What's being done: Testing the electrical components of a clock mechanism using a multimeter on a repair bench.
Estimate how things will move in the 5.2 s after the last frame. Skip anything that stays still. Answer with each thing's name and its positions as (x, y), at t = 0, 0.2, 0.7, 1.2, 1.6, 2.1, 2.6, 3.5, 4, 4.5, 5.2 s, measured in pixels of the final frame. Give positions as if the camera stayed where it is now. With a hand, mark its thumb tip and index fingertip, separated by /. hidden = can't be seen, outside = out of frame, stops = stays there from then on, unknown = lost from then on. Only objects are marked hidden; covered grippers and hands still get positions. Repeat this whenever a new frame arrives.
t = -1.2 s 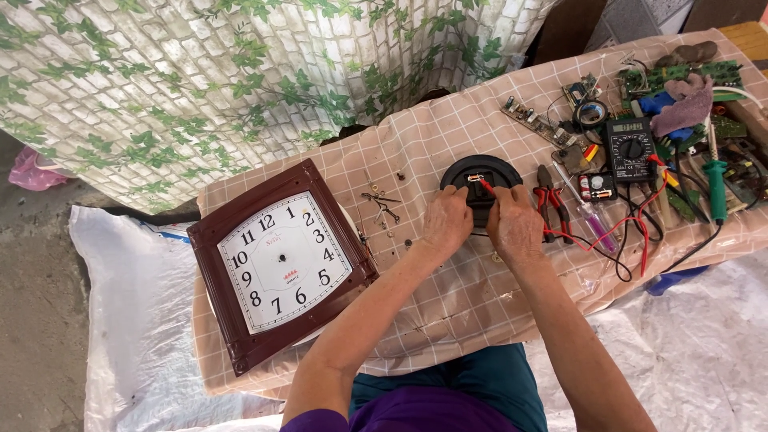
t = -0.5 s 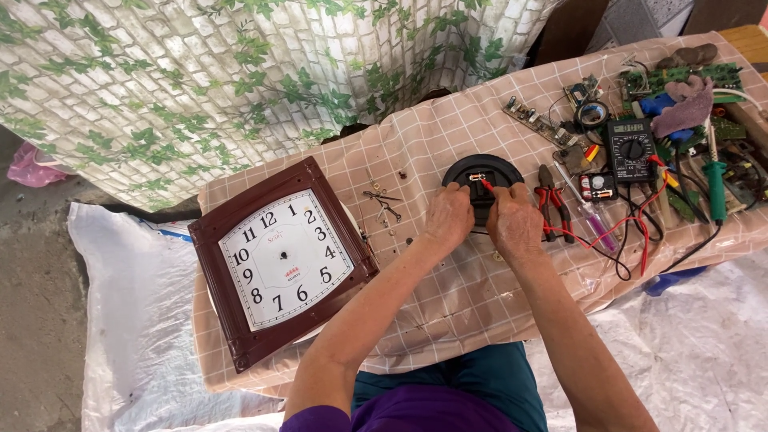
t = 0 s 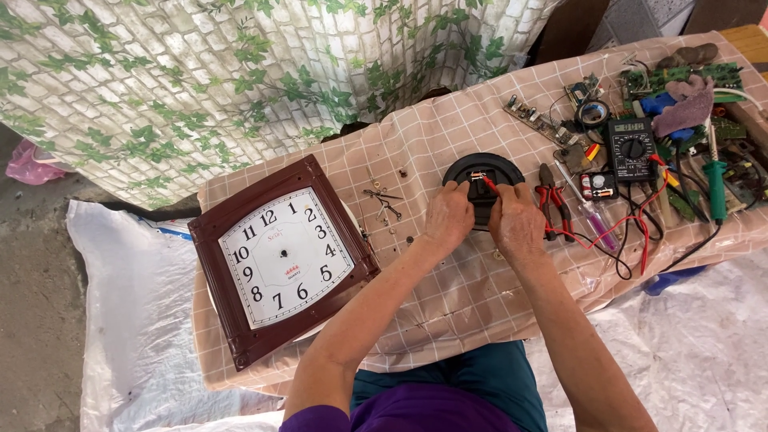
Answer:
left hand: (472, 199)/(465, 199) (473, 200)/(466, 200) (472, 202)/(469, 199) (466, 203)/(467, 192) (466, 203)/(466, 188) (469, 201)/(468, 195) (468, 200)/(468, 193) (468, 186)/(463, 179) (464, 192)/(467, 187) stops

